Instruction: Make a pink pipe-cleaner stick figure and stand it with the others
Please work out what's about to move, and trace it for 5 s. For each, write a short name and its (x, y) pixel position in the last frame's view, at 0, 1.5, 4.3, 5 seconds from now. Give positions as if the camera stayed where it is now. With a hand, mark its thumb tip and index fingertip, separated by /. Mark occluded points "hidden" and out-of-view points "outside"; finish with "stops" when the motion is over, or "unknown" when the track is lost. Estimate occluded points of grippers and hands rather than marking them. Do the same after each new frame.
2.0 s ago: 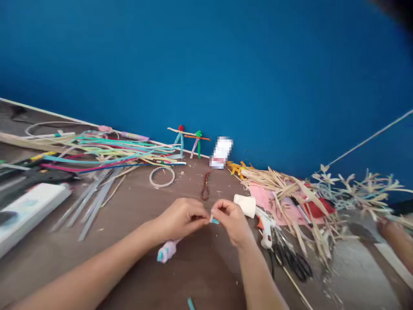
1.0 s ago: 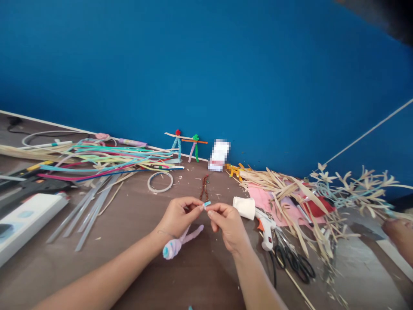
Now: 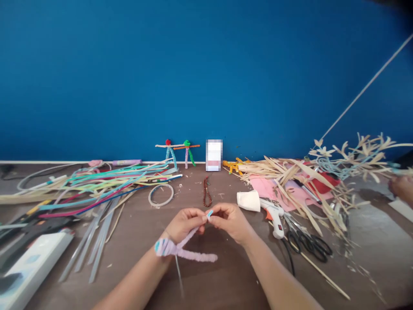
pink pipe-cleaner stick figure: (178, 248) (184, 250) (161, 223) (161, 210)
long pink pipe cleaner: hidden hidden (125, 164) (177, 121)
left hand: (209, 217)/(207, 223) (212, 218)/(208, 223) (176, 194)/(179, 195) (157, 185)/(160, 182)
right hand: (209, 219)/(207, 216) (208, 216)/(210, 219) (143, 166)/(142, 164) (208, 110)/(205, 111)

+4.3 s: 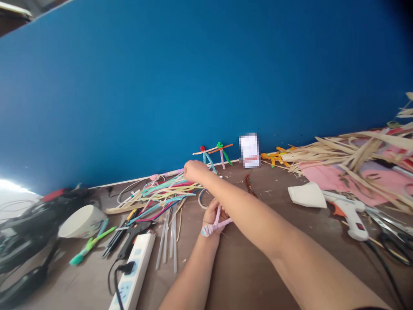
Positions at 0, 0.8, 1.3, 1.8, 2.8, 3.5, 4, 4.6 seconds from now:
pink pipe-cleaner stick figure: (215, 226) (212, 214) (174, 201) (243, 233) (250, 229) (251, 237) stops
long pink pipe cleaner: (174, 177) (208, 132) (384, 271) (319, 273) hidden hidden hidden hidden
yellow-green pipe cleaner: hidden (200, 199) (208, 195) stops
cream pipe cleaner: hidden (221, 185) (210, 219) stops
left hand: (221, 197)/(225, 198) (203, 191)/(205, 189) (164, 184)/(167, 179) unknown
right hand: (188, 176)/(186, 175) (238, 111)/(234, 112) (319, 158)/(318, 161) (264, 202)/(255, 200) (264, 215)/(256, 216) (263, 215)/(261, 218) stops

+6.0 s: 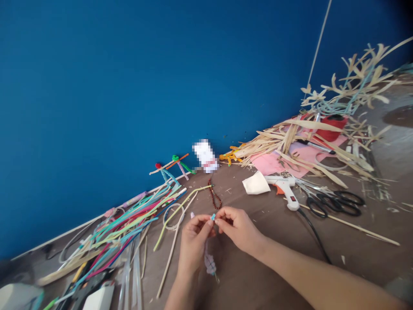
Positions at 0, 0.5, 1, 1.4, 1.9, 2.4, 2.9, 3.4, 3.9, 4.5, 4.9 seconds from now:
pink pipe-cleaner stick figure: (206, 253) (208, 256) (209, 257) (209, 260) (207, 265) (206, 254) (208, 259) (205, 259) (205, 261) (205, 262) (208, 259)
long pink pipe cleaner: (240, 229) (261, 236) (284, 244) (275, 232) (274, 232) (275, 228) (274, 224) (265, 214) stops
left hand: (213, 221)/(212, 219) (213, 220)/(212, 220) (211, 220)/(211, 219) (212, 223)/(214, 221) (213, 223)/(217, 223) (213, 221)/(214, 221) (215, 218)/(215, 226) (213, 222)/(211, 231) (212, 224)/(209, 232) (213, 225)/(209, 233) (214, 223)/(212, 231)
right hand: (217, 220)/(215, 224) (218, 220)/(214, 224) (220, 227)/(214, 224) (220, 225)/(218, 227) (220, 223)/(219, 226) (221, 223)/(217, 226) (221, 221)/(218, 226) (220, 225)/(218, 230) (221, 227)/(221, 232) stops

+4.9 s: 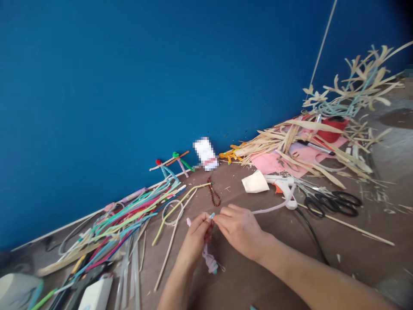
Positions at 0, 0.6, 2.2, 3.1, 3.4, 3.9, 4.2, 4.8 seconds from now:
pink pipe-cleaner stick figure: (206, 253) (205, 254) (206, 254) (194, 238) (199, 255) (178, 226) (189, 219) (179, 225)
long pink pipe cleaner: (266, 210) (265, 210) (262, 209) (259, 204) (256, 202) (268, 226) (293, 240) (262, 213)
left hand: (213, 219)/(211, 227) (212, 219)/(208, 228) (212, 216)/(213, 219) (214, 226)/(218, 229) (213, 223)/(215, 227) (208, 221)/(213, 221) (214, 225)/(218, 228) (209, 221)/(215, 219)

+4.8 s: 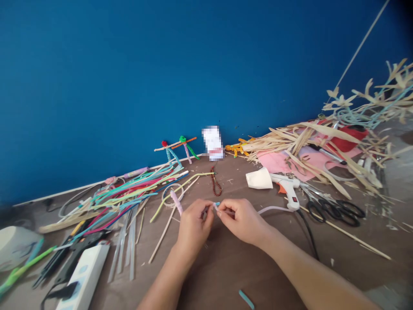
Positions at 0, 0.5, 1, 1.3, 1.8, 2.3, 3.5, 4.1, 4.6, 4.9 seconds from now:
pink pipe-cleaner stick figure: (180, 208) (197, 229) (182, 205) (192, 203) (183, 203) (186, 201) (194, 202) (190, 203) (200, 202) (190, 202)
long pink pipe cleaner: (266, 209) (267, 213) (267, 217) (266, 205) (274, 219) (217, 211) (222, 208) (216, 211) (221, 211) (219, 215)
left hand: (211, 209)/(216, 208) (216, 211)/(218, 214) (213, 207)/(216, 208) (218, 212)/(220, 215) (214, 208)/(217, 208) (211, 206)/(213, 205) (218, 214)/(222, 216) (212, 208)/(215, 208) (216, 213)/(220, 215) (212, 210)/(218, 209)
right hand: (222, 212)/(221, 219) (223, 204)/(220, 209) (221, 213)/(224, 223) (225, 203)/(223, 208) (222, 211)/(224, 216) (220, 210)/(224, 222) (223, 207)/(226, 217) (221, 215)/(223, 223) (223, 204)/(225, 214) (220, 221)/(224, 228)

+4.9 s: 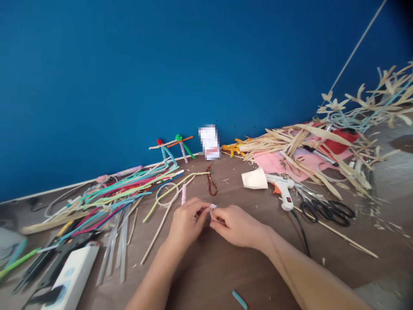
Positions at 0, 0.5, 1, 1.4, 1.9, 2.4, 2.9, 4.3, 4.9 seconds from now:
pink pipe-cleaner stick figure: (185, 201) (196, 213) (194, 236) (194, 238) (183, 202) (198, 208) (196, 204) (214, 213) (203, 211)
long pink pipe cleaner: (214, 214) (259, 242) (254, 210) (251, 207) (223, 212) (219, 208) (218, 203) (235, 189) (226, 191)
left hand: (207, 209)/(213, 209) (212, 211)/(213, 212) (211, 206)/(213, 213) (212, 209)/(214, 213) (207, 210)/(213, 211) (211, 210)/(215, 211) (210, 208)/(216, 206) (208, 201)/(227, 221) (212, 206)/(216, 201)
right hand: (215, 221)/(219, 228) (217, 207)/(219, 216) (219, 205)/(213, 208) (218, 206)/(215, 214) (218, 213)/(221, 221) (217, 205)/(218, 214) (214, 207)/(214, 217) (233, 192)/(222, 190) (225, 193)/(223, 202)

